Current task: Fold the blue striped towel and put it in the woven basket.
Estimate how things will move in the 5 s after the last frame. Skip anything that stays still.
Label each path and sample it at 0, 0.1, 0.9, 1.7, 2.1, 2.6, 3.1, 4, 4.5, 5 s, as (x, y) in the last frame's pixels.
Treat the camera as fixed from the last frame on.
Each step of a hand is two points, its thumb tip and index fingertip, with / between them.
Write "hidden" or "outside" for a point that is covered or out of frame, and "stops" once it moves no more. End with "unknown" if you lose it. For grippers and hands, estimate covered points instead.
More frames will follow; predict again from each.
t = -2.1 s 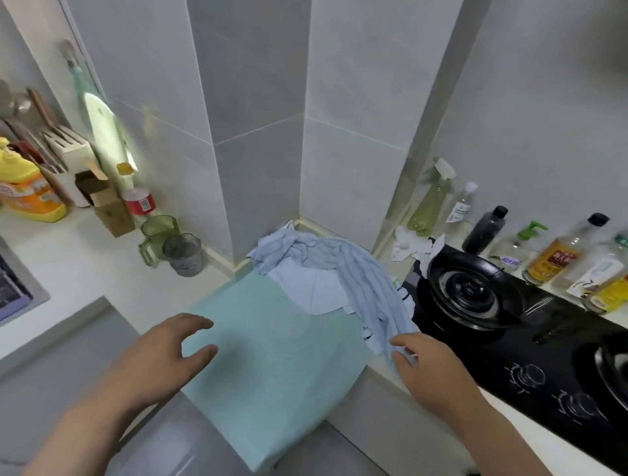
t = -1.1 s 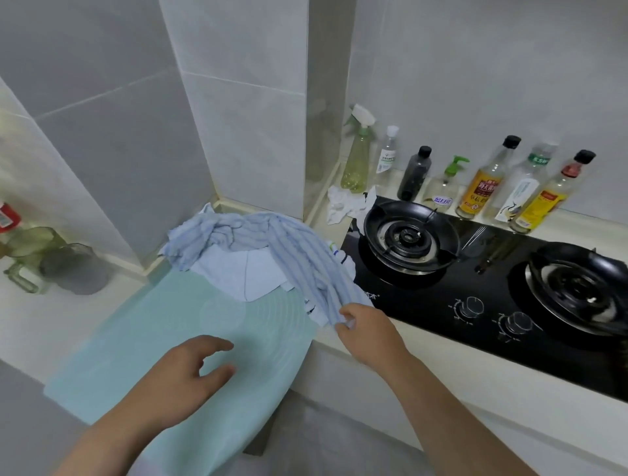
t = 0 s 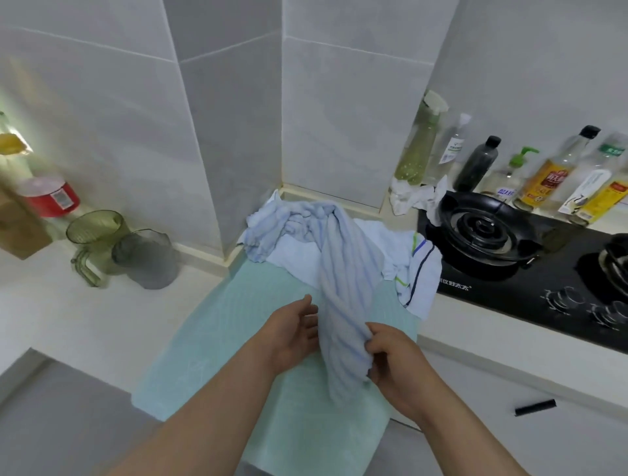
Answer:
blue striped towel: (341, 265) (340, 265) (333, 288) (323, 372) (351, 424) (339, 374) (311, 341) (309, 340) (309, 332) (311, 332)
left hand: (313, 301)/(327, 312) (319, 296)/(335, 301) (306, 315)/(300, 288) (290, 425)/(277, 436) outside (286, 380)/(268, 400) (292, 382)/(277, 385) (273, 361)/(284, 371) (281, 369)/(281, 378) (236, 379)/(211, 379)
right hand: (365, 354)/(362, 346) (368, 350)/(357, 337) (380, 340)/(381, 347) (390, 426)/(391, 457) (441, 428)/(418, 439) (419, 375)/(418, 396) (311, 377)/(323, 397) (307, 392)/(317, 387) (370, 354)/(362, 365) (413, 326)/(406, 326)

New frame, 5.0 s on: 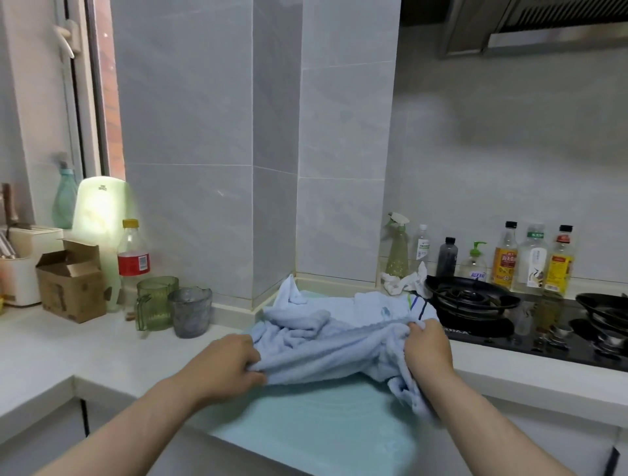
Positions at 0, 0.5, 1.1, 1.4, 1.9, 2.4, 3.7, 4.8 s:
blue striped towel: (329, 348) (317, 354) (308, 366) (316, 361) (327, 356) (325, 354) (339, 363) (339, 364)
left hand: (265, 371)/(242, 373) (276, 312)/(283, 313) (295, 347)/(315, 348) (306, 380)/(322, 357) (286, 387)/(276, 379) (281, 311)/(274, 308) (324, 352)/(323, 356) (333, 343)/(324, 347)
right hand: (416, 327)/(411, 333) (373, 333)/(369, 327) (314, 350)/(318, 376) (330, 344)/(336, 367) (359, 339)/(363, 356) (357, 342)/(365, 325) (374, 364)/(366, 357) (357, 337)/(351, 337)

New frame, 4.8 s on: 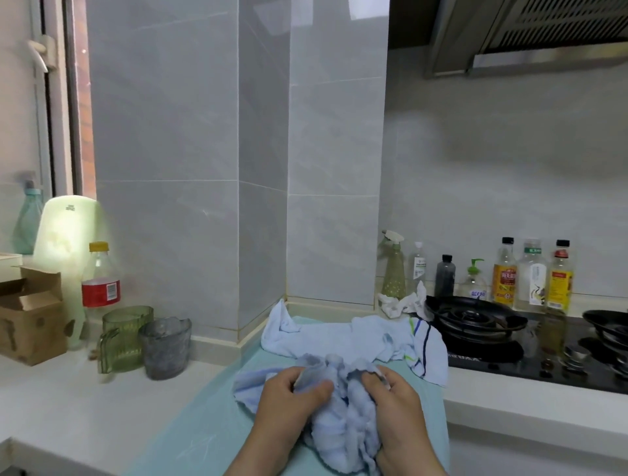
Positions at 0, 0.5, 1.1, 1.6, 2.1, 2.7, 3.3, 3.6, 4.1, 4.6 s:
blue striped towel: (341, 407) (363, 405) (353, 414) (329, 409) (316, 410) (322, 416) (323, 410) (329, 409) (292, 427) (254, 426)
left hand: (333, 382)/(323, 386) (323, 393)/(316, 405) (321, 378)/(313, 395) (310, 370)/(302, 383) (304, 364)/(311, 377) (303, 374)/(297, 393) (295, 385)/(299, 389) (272, 409)/(281, 412) (197, 425)/(214, 426) (127, 423)/(150, 420)
right hand: (361, 373)/(354, 373) (405, 362)/(412, 365) (390, 382)/(382, 373) (349, 358)/(341, 386) (317, 372)/(307, 358) (314, 375)/(306, 361) (340, 388)/(325, 368) (332, 460)/(323, 403) (335, 383)/(309, 349) (296, 391)/(300, 385)

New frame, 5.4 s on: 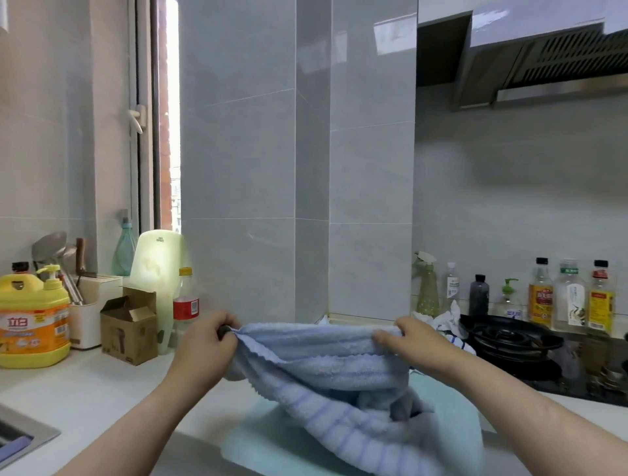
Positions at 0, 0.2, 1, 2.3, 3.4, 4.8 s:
blue striped towel: (329, 388) (342, 368) (349, 347) (360, 315) (363, 341) (356, 413)
left hand: (229, 334)/(241, 337) (239, 308)/(255, 310) (230, 243)/(246, 248) (238, 192)/(247, 209) (239, 213)/(245, 232) (254, 425)/(261, 412)
right hand: (378, 333)/(398, 340) (415, 333)/(415, 325) (443, 299)/(455, 296) (491, 252)/(503, 250) (479, 228)/(486, 236) (445, 401)/(457, 410)

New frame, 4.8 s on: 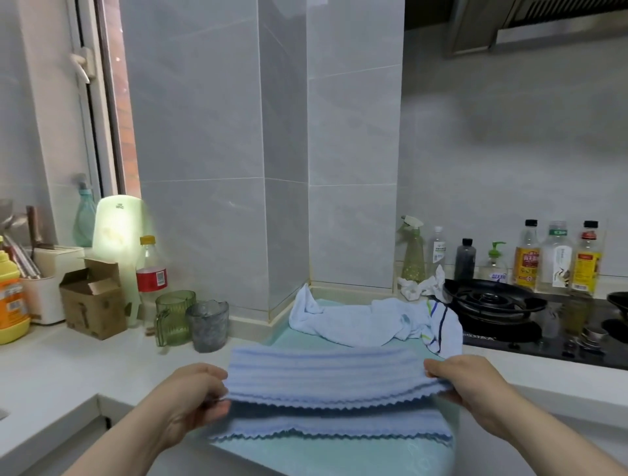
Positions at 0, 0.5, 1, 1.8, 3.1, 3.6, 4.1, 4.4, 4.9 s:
blue striped towel: (329, 383) (327, 390) (325, 389) (326, 390) (321, 397) stops
left hand: (218, 399)/(227, 386) (225, 394)/(223, 396) (216, 377)/(224, 378) (227, 386)/(227, 388) (206, 393)/(199, 397) (227, 367)/(226, 355) (232, 379)/(232, 350) (241, 372)/(233, 337) (306, 403)/(294, 360)
right hand: (423, 367)/(434, 376) (420, 394)/(421, 381) (428, 394)/(419, 373) (425, 395)/(429, 399) (439, 418)/(442, 413) (410, 371)/(405, 357) (403, 386)/(398, 354) (409, 377)/(405, 346) (357, 380)/(361, 359)

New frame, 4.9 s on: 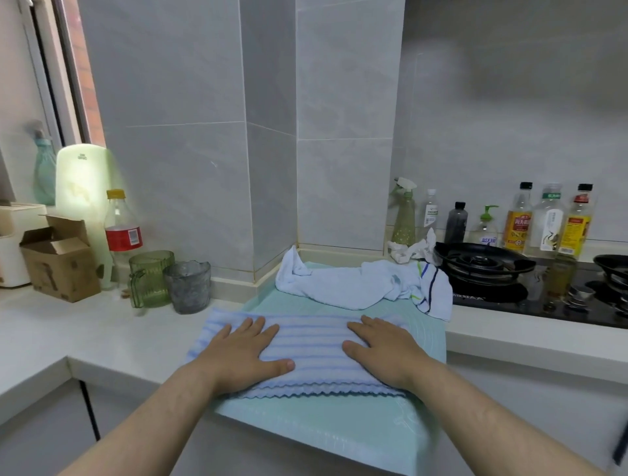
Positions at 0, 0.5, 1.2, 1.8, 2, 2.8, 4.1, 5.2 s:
blue striped towel: (309, 353) (313, 354) (351, 357) (365, 369) (349, 377) (330, 346) (310, 358) (309, 358)
left hand: (292, 361)/(280, 320) (288, 363)/(279, 318) (372, 375)/(345, 314) (346, 306)/(345, 303) (316, 301)/(336, 335) (332, 302)/(331, 296) (315, 358)/(301, 322) (302, 356)/(286, 317)
right hand: (346, 339)/(349, 319) (397, 341)/(390, 326) (443, 360)/(421, 308) (396, 319)/(392, 277) (349, 330)/(357, 278) (373, 378)/(369, 332) (329, 345)/(332, 322) (333, 363)/(332, 362)

